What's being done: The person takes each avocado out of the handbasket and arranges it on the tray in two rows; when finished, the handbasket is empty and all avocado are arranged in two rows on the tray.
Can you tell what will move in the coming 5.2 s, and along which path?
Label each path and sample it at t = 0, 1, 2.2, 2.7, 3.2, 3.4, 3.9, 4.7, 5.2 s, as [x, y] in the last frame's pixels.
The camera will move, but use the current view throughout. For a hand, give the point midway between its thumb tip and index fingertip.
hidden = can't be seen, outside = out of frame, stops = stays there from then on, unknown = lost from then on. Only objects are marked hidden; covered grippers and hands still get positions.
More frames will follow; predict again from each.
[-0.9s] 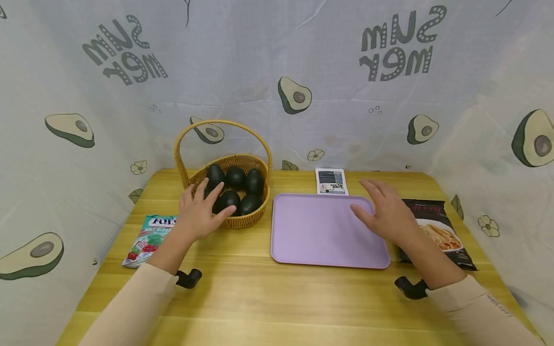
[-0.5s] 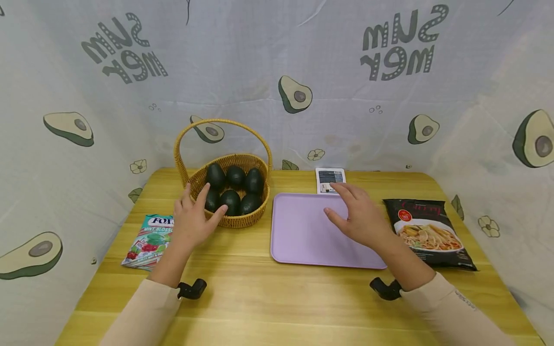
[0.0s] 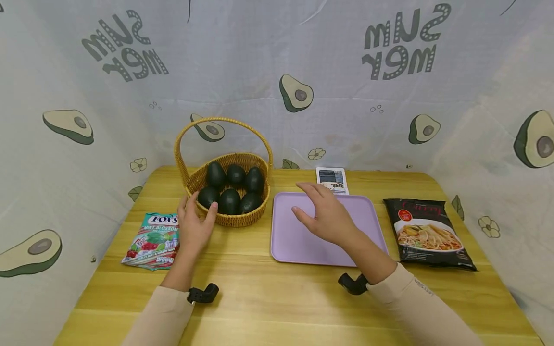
dark green avocado: [229, 202] [229, 202] [229, 201] [229, 200] [229, 199] [228, 199] [229, 194] [257, 192] [289, 197]
right hand: [305, 198] [247, 197] [234, 199] [234, 200] [235, 197] [235, 198] [236, 192] [265, 191] [299, 191]

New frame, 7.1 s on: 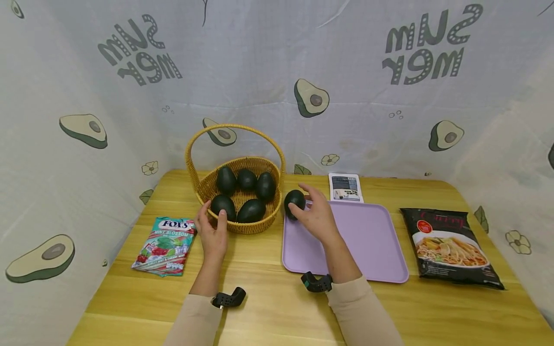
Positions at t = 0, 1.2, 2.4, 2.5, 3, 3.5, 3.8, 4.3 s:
dark green avocado: [251, 211] [249, 210] [247, 204] [248, 201] [263, 198] [292, 197] [318, 193] [339, 200]
right hand: [303, 195] [255, 207] [251, 204] [253, 203] [270, 199] [298, 195] [325, 190] [348, 192]

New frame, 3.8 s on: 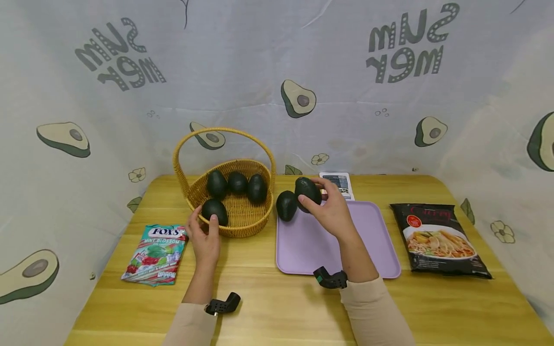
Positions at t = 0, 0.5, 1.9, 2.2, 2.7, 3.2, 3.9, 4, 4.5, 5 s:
dark green avocado: [308, 193] [330, 199] [332, 208] stops
right hand: [315, 189] [338, 191] [339, 203] [339, 203] [323, 194] [266, 201] [226, 201] [224, 202] [221, 207] [226, 198]

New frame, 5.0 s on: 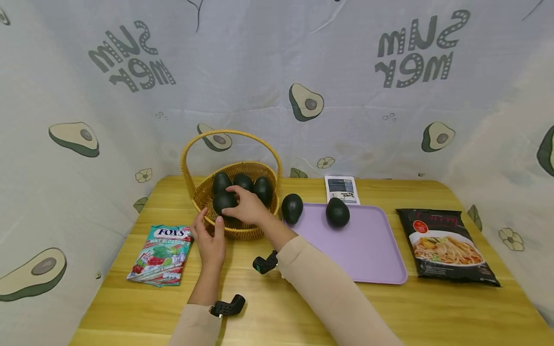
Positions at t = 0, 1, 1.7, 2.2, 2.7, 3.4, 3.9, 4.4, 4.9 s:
dark green avocado: [226, 204] [289, 198] [362, 201] [378, 212] stops
right hand: [232, 200] [299, 197] [374, 197] [389, 206] [390, 206] [391, 204] [367, 199] [290, 202] [246, 195]

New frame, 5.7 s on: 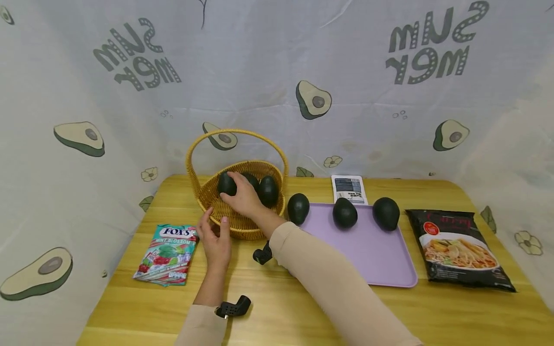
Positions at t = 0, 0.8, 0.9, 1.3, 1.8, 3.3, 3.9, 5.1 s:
dark green avocado: [227, 185] [220, 192] [218, 194] [215, 198] [222, 191] [277, 205] [298, 234] [300, 258]
right hand: [233, 183] [227, 190] [225, 191] [225, 194] [229, 186] [289, 201] [308, 228] [309, 250]

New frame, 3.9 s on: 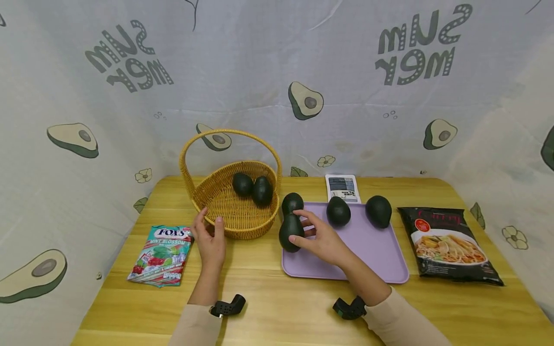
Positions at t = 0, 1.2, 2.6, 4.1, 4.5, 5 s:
dark green avocado: [292, 233] [294, 256] stops
right hand: [302, 227] [302, 248] [306, 248] [307, 239] [283, 218] [246, 189]

